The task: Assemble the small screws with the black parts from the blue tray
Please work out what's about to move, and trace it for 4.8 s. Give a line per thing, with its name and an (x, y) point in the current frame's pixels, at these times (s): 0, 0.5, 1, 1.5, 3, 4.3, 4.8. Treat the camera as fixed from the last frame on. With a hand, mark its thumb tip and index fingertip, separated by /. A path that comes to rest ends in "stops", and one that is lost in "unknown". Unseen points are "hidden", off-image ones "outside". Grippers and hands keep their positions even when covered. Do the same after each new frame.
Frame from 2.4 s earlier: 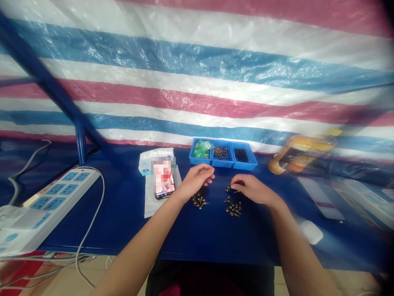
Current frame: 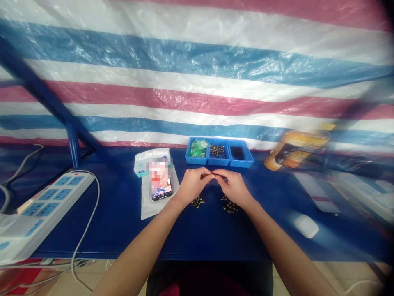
left hand: (214, 175)/(213, 180) (213, 174)/(209, 179) (212, 180)/(208, 183) (211, 183)/(206, 185) (215, 176)/(210, 182) (213, 170)/(209, 180) (215, 176)/(214, 181)
right hand: (218, 176)/(211, 174) (219, 174)/(218, 177) (216, 182)/(215, 182) (217, 178)/(224, 184) (221, 170)/(226, 180) (215, 179)/(212, 179) (213, 181)/(214, 183)

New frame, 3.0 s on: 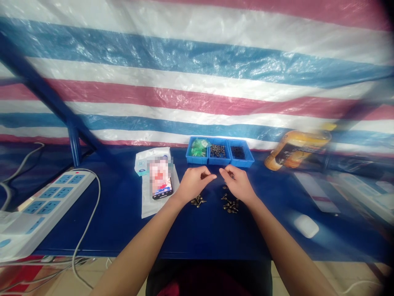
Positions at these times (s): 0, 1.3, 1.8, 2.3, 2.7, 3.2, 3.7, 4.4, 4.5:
left hand: (215, 176)/(210, 181) (214, 169)/(209, 179) (215, 175)/(214, 181) (217, 173)/(216, 173) stops
right hand: (222, 170)/(226, 179) (215, 179)/(213, 179) (214, 180)/(214, 182) (220, 171)/(223, 180) (231, 162)/(234, 157) (224, 150)/(224, 151) (223, 152)/(223, 150) (217, 150)/(216, 153) (215, 152)/(216, 154)

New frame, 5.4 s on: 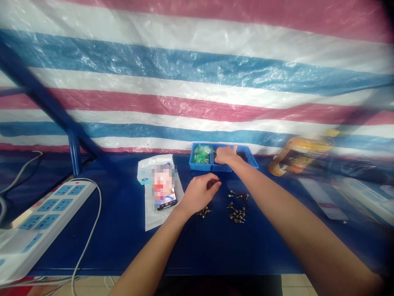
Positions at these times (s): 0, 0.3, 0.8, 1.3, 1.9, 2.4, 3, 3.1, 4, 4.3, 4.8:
left hand: (220, 183)/(221, 183) (221, 184)/(222, 183) (219, 183)/(221, 182) (219, 182)/(220, 182) (219, 184)/(221, 183) (220, 185)/(222, 183) (220, 185)/(221, 183) (217, 183)/(219, 181) (213, 184)/(212, 170) (212, 180)/(212, 170) (214, 180)/(215, 175)
right hand: (218, 160)/(219, 158) (225, 149)/(229, 154) (227, 160)/(227, 159) (223, 156)/(221, 159) (222, 161)/(221, 158) (219, 163)/(222, 161) (219, 159)/(220, 158) (218, 157)/(219, 157) (225, 181)/(230, 164) (236, 177)/(232, 171) (232, 193)/(228, 194)

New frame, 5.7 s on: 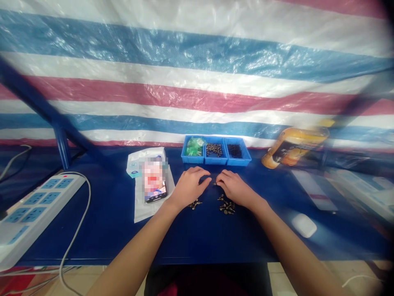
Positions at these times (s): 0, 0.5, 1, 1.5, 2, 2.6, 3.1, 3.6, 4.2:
left hand: (210, 179)/(212, 176) (212, 180)/(215, 179) (210, 178)/(212, 178) (209, 178)/(211, 177) (209, 178)/(210, 178) (209, 178)/(211, 178) (212, 176)/(213, 180) (209, 174)/(211, 177) (203, 169)/(204, 173)
right hand: (219, 182)/(218, 186) (218, 177)/(213, 180) (215, 181)/(217, 182) (219, 177)/(218, 179) (221, 173)/(234, 183) (218, 177)/(216, 175) (217, 179)/(219, 186) (223, 170)/(222, 165) (228, 191)/(223, 189)

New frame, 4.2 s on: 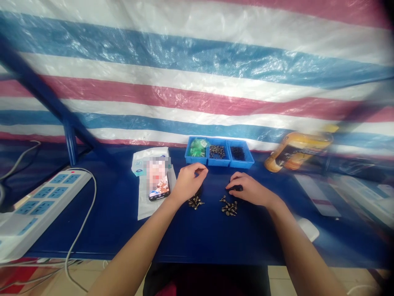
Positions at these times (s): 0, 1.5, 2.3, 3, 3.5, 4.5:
bunch of small black parts: (198, 173) (197, 178) (206, 185) (211, 187) stops
left hand: (206, 169)/(208, 173) (204, 181)/(199, 180) (208, 184)/(207, 185) (207, 181)/(213, 182) (206, 179)/(210, 179) (207, 175)/(210, 174)
right hand: (230, 192)/(226, 190) (235, 167)/(234, 168) (225, 176)/(222, 175) (217, 186)/(216, 188) (222, 182)/(219, 184) (232, 169)/(232, 163)

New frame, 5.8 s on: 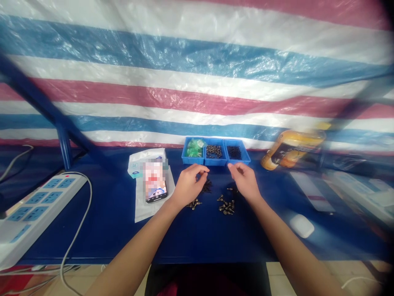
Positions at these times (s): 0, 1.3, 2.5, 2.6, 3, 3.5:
left hand: (205, 173)/(210, 173) (204, 187)/(209, 186) (201, 182)/(210, 175) (201, 181)/(210, 175) (203, 178)/(210, 173) (206, 174)/(208, 171)
right hand: (229, 166)/(233, 170) (212, 184)/(210, 187) (219, 175)/(217, 174) (219, 174)/(216, 173) (231, 163)/(232, 177) (222, 173)/(221, 169)

